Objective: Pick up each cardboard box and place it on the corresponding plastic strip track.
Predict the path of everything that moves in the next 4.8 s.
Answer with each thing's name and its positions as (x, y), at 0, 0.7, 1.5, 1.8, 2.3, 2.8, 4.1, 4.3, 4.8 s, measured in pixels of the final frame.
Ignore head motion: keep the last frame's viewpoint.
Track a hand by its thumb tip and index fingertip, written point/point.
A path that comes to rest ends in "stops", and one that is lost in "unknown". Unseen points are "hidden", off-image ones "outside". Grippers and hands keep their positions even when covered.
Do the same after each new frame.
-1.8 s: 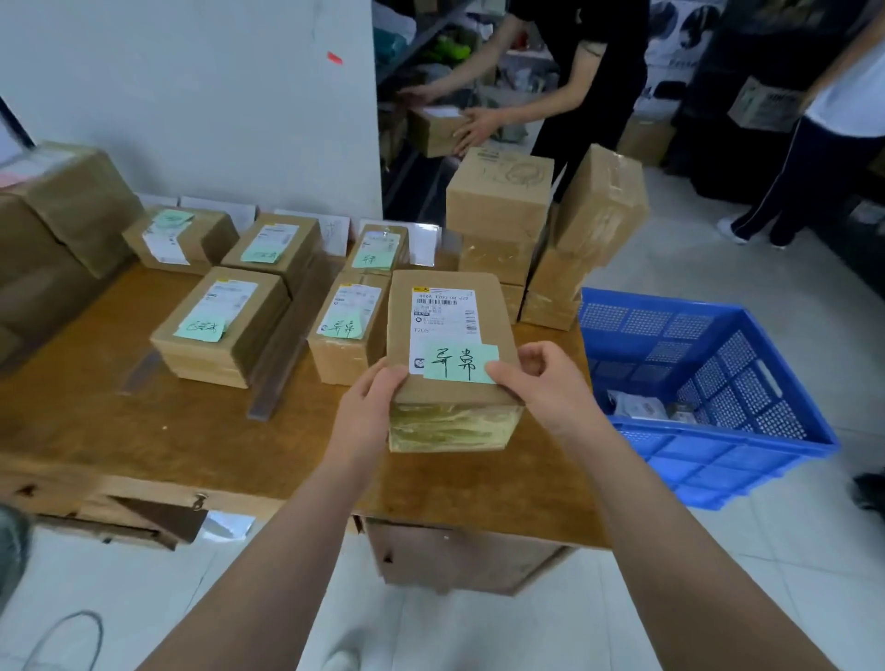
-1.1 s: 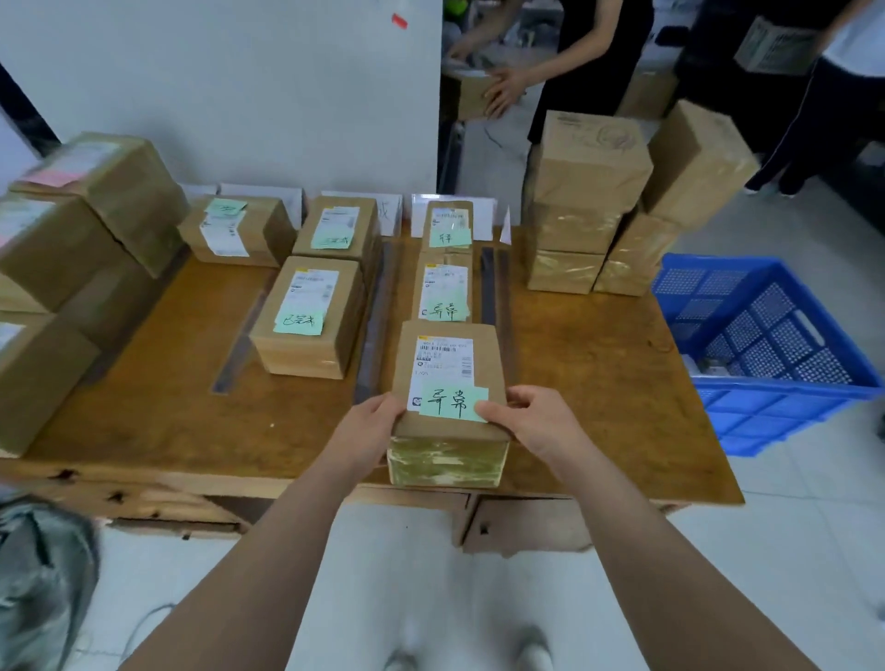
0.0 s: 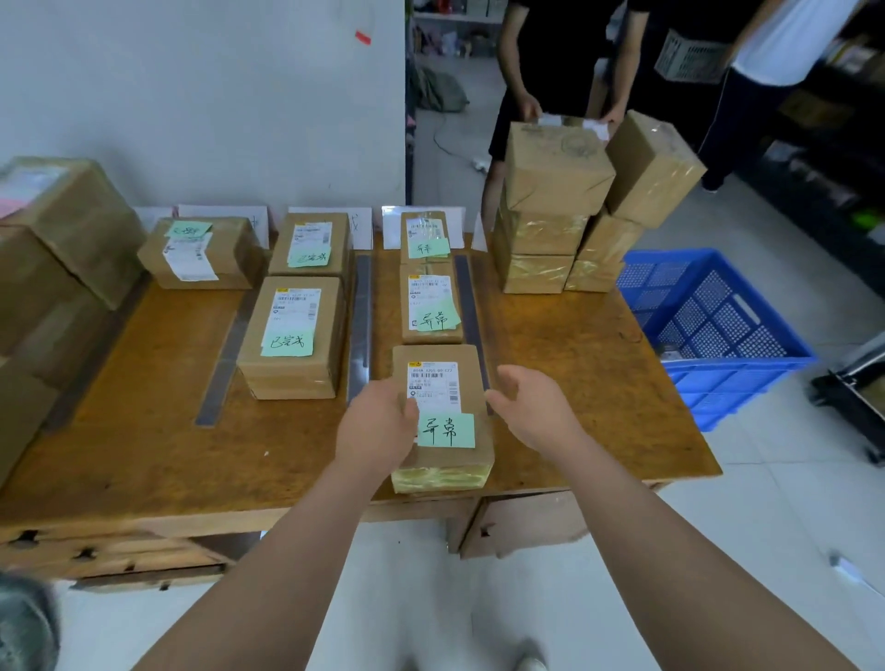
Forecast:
long cardboard box with green 已完成 note: (651, 167) (651, 167) (652, 156) (649, 162) (682, 194) (631, 280) (590, 319) (571, 314) (478, 309)
left hand: (409, 393)/(414, 399) (547, 222)/(536, 223) (592, 154)/(577, 147) (588, 163)/(574, 163) (626, 177)/(609, 168) (655, 254)/(612, 254) (575, 326)/(558, 307) (562, 312)/(543, 293) (473, 293)/(448, 296)
right hand: (486, 388)/(499, 362) (634, 237)/(641, 216) (648, 152)/(688, 144) (648, 154)/(682, 150) (707, 186)/(742, 168) (659, 288)/(680, 261) (670, 321)/(659, 304) (645, 305)/(634, 287) (523, 288)/(527, 275)

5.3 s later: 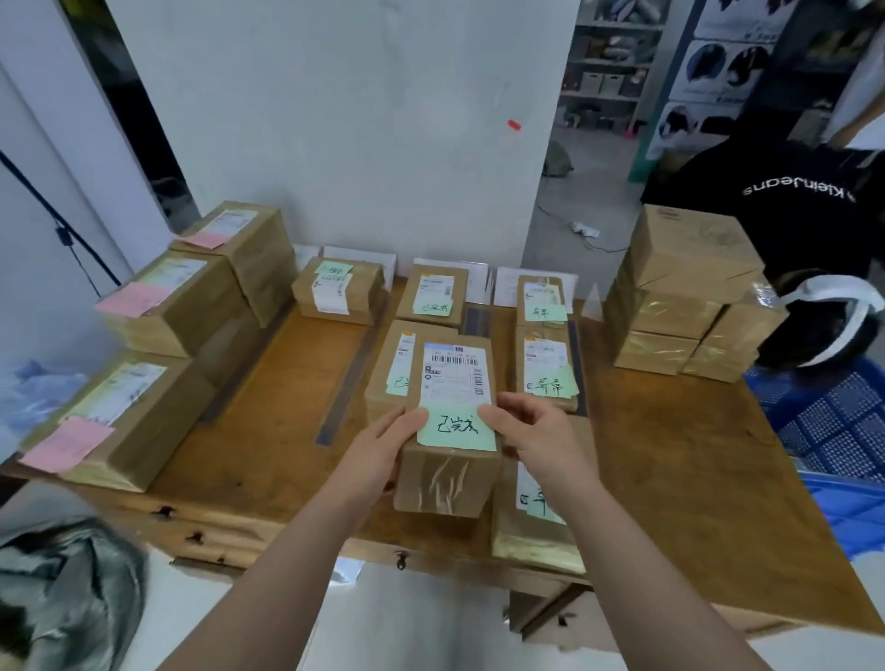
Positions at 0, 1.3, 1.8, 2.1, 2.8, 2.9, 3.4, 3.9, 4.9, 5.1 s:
long cardboard box with green 已完成 note: (449, 422) (397, 475) (394, 466) stops
headphone-print cardboard box with yellow note: (696, 253) (696, 253) (696, 253) (696, 253) (694, 249) (689, 252) (705, 280) (741, 384) (713, 467) (714, 436)
left hand: (425, 409)/(427, 413) (366, 456)/(361, 434) (434, 361)/(434, 340) (530, 328)/(529, 311) (671, 242)/(648, 238) (670, 242)/(648, 241) (686, 270)/(659, 271) (792, 371)/(714, 364) (705, 467)/(667, 451) (704, 440)/(673, 432)
right hand: (480, 405)/(488, 395) (415, 462)/(424, 452) (509, 377)/(521, 354) (606, 349)/(619, 328) (758, 258)/(751, 268) (750, 256)/(745, 269) (781, 268)/(779, 280) (804, 400)/(820, 377) (787, 486)/(773, 475) (791, 446)/(783, 427)

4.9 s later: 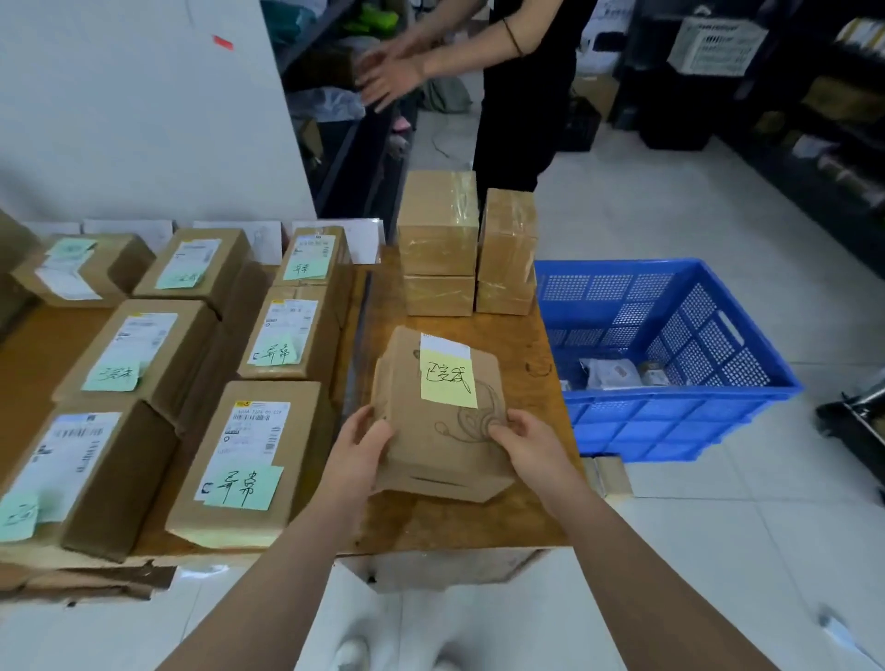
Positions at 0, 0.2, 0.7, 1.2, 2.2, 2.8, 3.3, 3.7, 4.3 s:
headphone-print cardboard box with yellow note: (440, 412) (414, 383) (223, 353) (20, 365) (167, 239) stops
left hand: (392, 420)/(378, 406) (349, 396)/(356, 388) (85, 382)/(141, 383) outside (99, 240)/(107, 232) (100, 240)/(107, 235) (86, 241)/(99, 221) (231, 229)/(241, 211) (402, 205)/(397, 209)
right hand: (488, 422)/(494, 410) (468, 384)/(472, 364) (278, 330)/(288, 296) (47, 345)/(88, 314) (179, 236)/(193, 225) (177, 241)/(187, 227) (175, 256)/(194, 231) (325, 258)/(351, 238) (466, 215)/(479, 207)

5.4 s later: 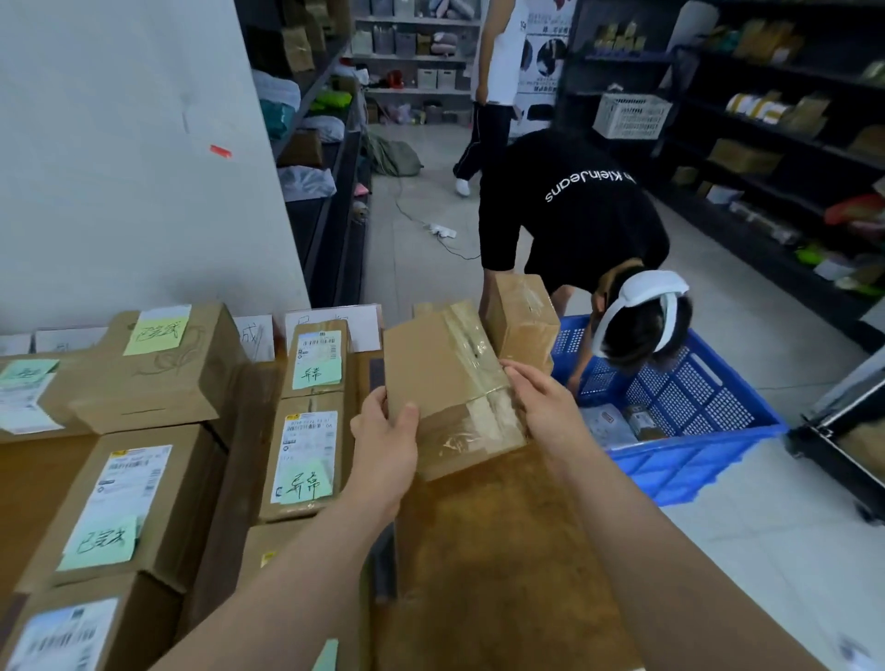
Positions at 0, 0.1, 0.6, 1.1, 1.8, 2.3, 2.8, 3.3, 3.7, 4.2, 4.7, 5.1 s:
heavily taped box with green 处理中 note: (451, 390) (465, 411) (525, 526) (510, 546) (519, 522) (413, 470) (97, 505) outside outside (31, 485) outside outside
left hand: (408, 396)/(386, 378) (412, 430)/(394, 398) (542, 559)/(485, 528) (485, 571)/(473, 556) (555, 589)/(483, 536) (388, 574)/(354, 512) outside outside outside outside outside outside
right hand: (506, 370)/(495, 360) (507, 395)/(510, 388) (545, 552)/(580, 503) (580, 575)/(576, 550) (587, 559)/(591, 537) (474, 499)/(485, 466) (40, 530)/(94, 489) outside outside outside/(23, 467) outside/(3, 439) outside/(17, 440)

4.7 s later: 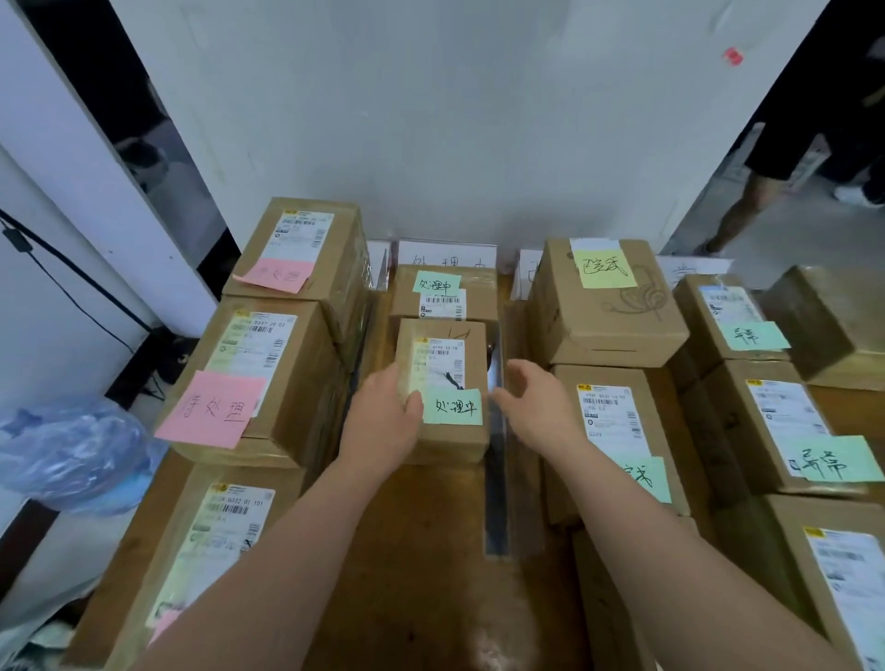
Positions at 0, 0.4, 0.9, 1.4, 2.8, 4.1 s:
left hand: (415, 387)/(408, 361) (568, 389)/(557, 347) outside outside outside outside
right hand: (494, 385)/(509, 357) (645, 418)/(656, 378) outside outside outside outside

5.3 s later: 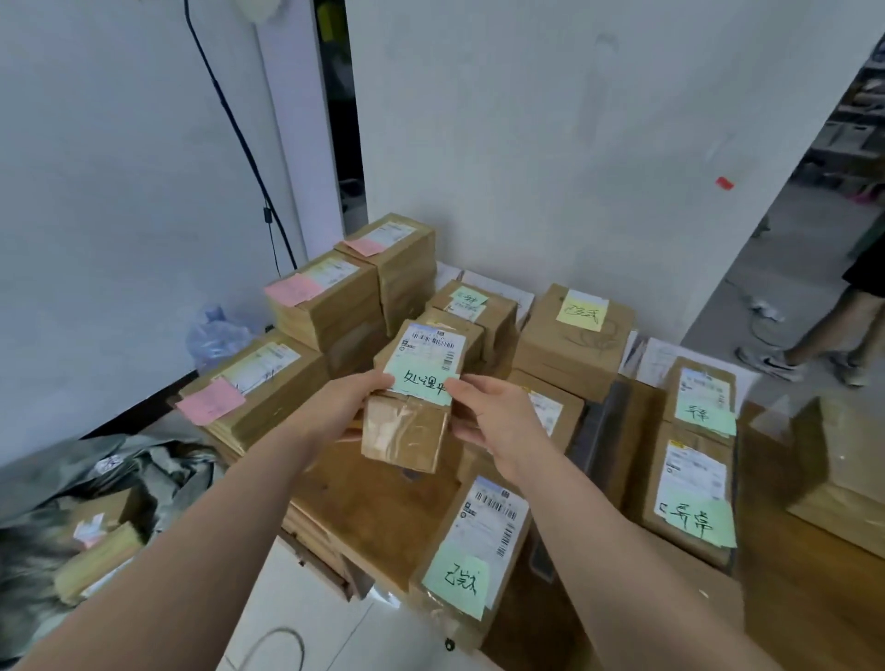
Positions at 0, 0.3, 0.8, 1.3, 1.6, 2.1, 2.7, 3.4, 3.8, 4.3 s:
small narrow box with green 处理中 note: (415, 394) (362, 393) (365, 418) (352, 418) (354, 436) (354, 436) hidden hidden hidden hidden
plain taped cardboard box: (841, 470) (841, 470) (841, 470) (841, 470) (841, 470) (841, 470) (841, 470) (845, 468) (809, 468) (869, 535)
left hand: (390, 374)/(402, 389) (340, 380)/(355, 393) (339, 414)/(352, 412) (346, 389)/(359, 376) (412, 370)/(426, 350) (751, 537)/(754, 493) outside outside/(879, 461) outside/(855, 451) outside/(864, 521)
right hand: (445, 383)/(449, 377) (384, 394)/(392, 388) (368, 432)/(394, 424) (397, 408)/(421, 399) (482, 421)/(501, 409) outside outside outside outside outside

